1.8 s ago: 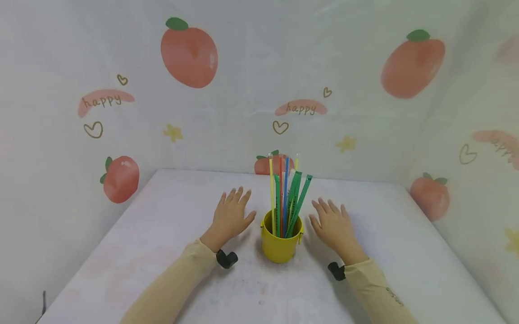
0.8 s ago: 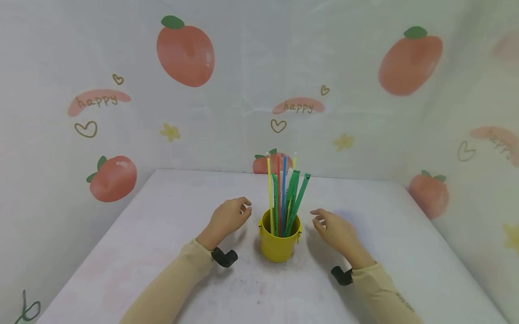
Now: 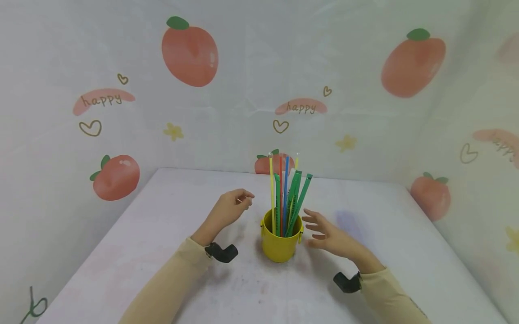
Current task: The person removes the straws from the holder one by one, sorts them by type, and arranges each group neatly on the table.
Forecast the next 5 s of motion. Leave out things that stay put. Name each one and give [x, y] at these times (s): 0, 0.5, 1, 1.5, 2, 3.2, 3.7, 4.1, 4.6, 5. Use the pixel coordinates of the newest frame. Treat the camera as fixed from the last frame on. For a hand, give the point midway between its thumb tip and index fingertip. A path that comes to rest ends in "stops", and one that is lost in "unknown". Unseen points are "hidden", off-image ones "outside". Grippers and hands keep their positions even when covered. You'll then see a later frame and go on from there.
left hand: [250, 200] [253, 192] [257, 190] [261, 190] [264, 190] [272, 191] [277, 193] [279, 196] [282, 199] [283, 200]
right hand: [302, 227] [300, 228] [296, 229] [294, 230] [292, 231] [289, 232] stops

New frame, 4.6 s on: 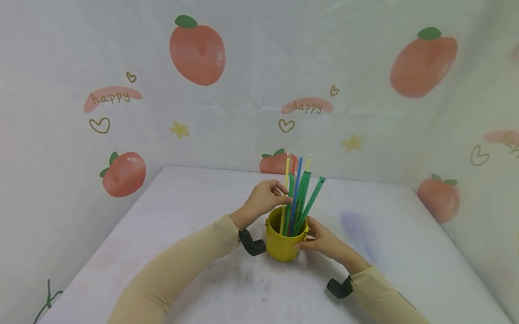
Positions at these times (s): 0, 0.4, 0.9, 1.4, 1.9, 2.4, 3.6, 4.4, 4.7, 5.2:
green wrapped straw: [289, 209] [290, 209] [289, 209] [284, 206] [277, 191] [257, 170] [247, 219] [246, 228] stops
left hand: [288, 199] [289, 199] [288, 200] [282, 194] [270, 173] [250, 149] [246, 197] [246, 209] stops

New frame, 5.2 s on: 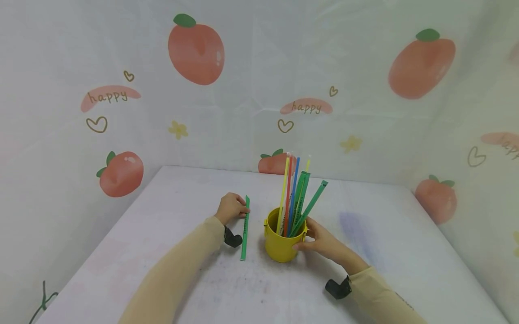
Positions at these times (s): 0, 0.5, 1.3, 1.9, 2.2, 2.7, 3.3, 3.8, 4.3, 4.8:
left hand: [244, 210] [245, 210] [244, 204] [254, 186] [266, 184] [287, 196] [301, 207] [306, 211] [306, 216] [306, 219]

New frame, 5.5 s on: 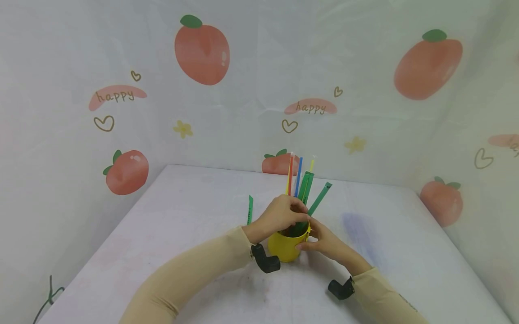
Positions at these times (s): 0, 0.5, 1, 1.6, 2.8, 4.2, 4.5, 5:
green wrapped straw: [311, 211] [304, 204] [286, 185] [255, 168] [241, 205] [243, 224] stops
left hand: [307, 217] [301, 206] [283, 172] [249, 154] [237, 189] [241, 210] stops

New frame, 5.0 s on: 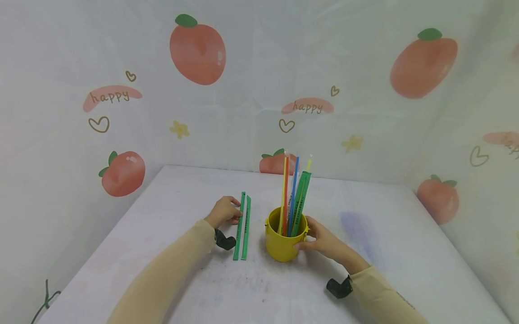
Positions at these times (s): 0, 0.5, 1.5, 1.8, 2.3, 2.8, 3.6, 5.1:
left hand: [238, 212] [239, 212] [237, 203] [244, 190] [262, 181] [283, 189] [298, 204] [303, 216]

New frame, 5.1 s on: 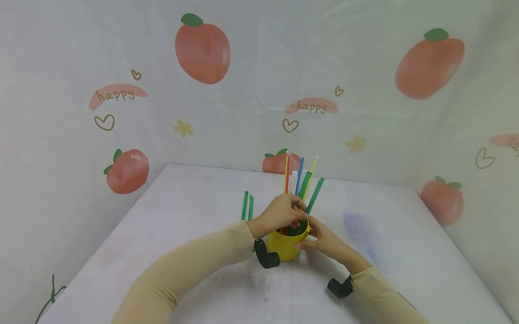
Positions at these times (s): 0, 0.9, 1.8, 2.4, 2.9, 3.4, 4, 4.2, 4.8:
green wrapped straw: [310, 207] [305, 202] [288, 180] [271, 177] [257, 183] [246, 193] [238, 209] [236, 215] [235, 220]
left hand: [306, 216] [302, 207] [287, 173] [268, 164] [253, 169] [243, 179] [235, 197] [234, 202] [234, 208]

